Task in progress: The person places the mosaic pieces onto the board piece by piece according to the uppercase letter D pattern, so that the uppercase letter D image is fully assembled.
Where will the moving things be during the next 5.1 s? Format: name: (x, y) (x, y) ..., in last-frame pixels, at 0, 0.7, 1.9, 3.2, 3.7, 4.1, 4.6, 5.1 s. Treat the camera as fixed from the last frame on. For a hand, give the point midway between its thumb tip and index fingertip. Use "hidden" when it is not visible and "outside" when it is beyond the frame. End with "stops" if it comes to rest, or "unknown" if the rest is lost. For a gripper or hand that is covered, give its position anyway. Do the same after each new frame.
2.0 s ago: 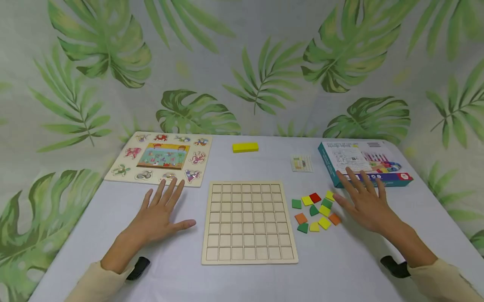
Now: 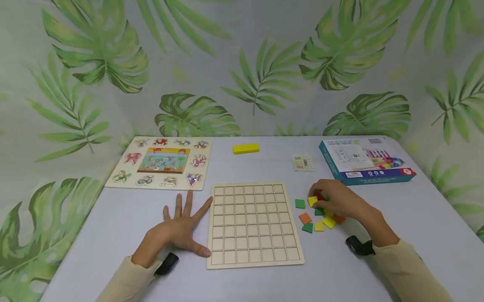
yellow square mosaic tile: (312, 200) (309, 197) (256, 190) (248, 199) stops
right hand: (312, 202) (310, 197) (259, 188) (256, 202) (274, 202) (301, 203) (325, 205) (329, 204)

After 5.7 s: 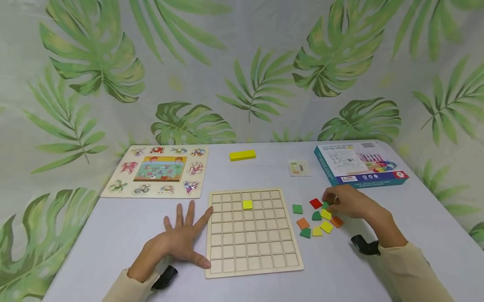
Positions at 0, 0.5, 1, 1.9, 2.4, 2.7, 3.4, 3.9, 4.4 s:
green square mosaic tile: (326, 206) (325, 205) (326, 206) (304, 202) (283, 198) (262, 201) (239, 200) stops
left hand: (215, 232) (217, 224) stops
right hand: (326, 208) (326, 208) (326, 208) (306, 198) (284, 195) (263, 197) (240, 196) (241, 201) (247, 205)

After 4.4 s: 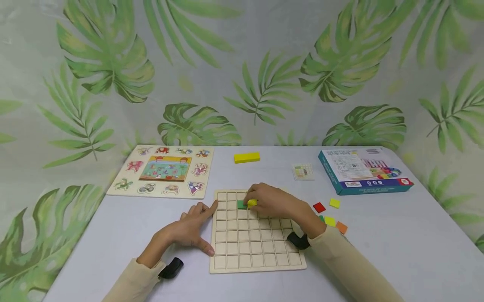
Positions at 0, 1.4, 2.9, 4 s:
green square mosaic tile: hidden (299, 209) hidden (234, 201)
right hand: (251, 207) (298, 212) (284, 201) (237, 200)

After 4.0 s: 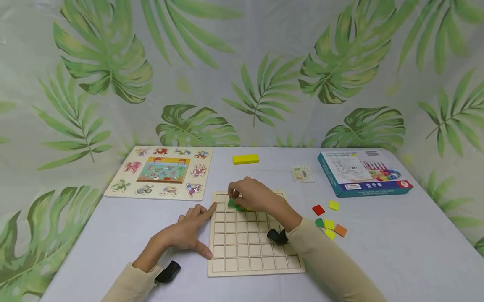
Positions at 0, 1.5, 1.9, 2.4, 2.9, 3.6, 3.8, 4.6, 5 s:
right hand: (235, 202) (238, 209) (248, 216) (272, 216) (301, 206) (329, 204) stops

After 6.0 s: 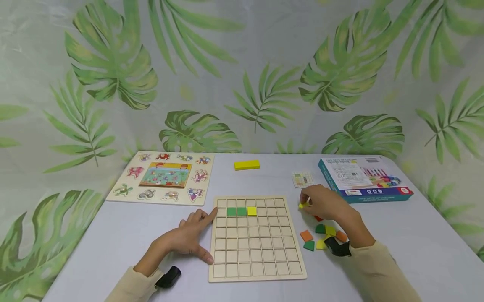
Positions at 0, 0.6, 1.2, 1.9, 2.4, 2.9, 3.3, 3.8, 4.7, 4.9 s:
yellow square mosaic tile: (302, 206) (268, 210) (239, 215) (233, 221) (232, 220) (231, 222) (235, 216) stops
right hand: (304, 208) (270, 212) (242, 217) (237, 227) (236, 227) (236, 226) (259, 228) (314, 229) (326, 231) (327, 230)

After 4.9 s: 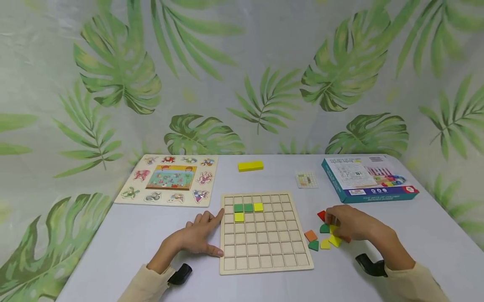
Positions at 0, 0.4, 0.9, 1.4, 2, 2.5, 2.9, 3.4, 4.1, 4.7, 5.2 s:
yellow square mosaic tile: (334, 229) (334, 229) (334, 228) (316, 214) (265, 207) (241, 224) stops
right hand: (331, 230) (333, 230) (334, 230) (316, 212) (265, 206) (246, 218) (245, 221) (247, 227) (251, 227) (314, 242) (332, 241)

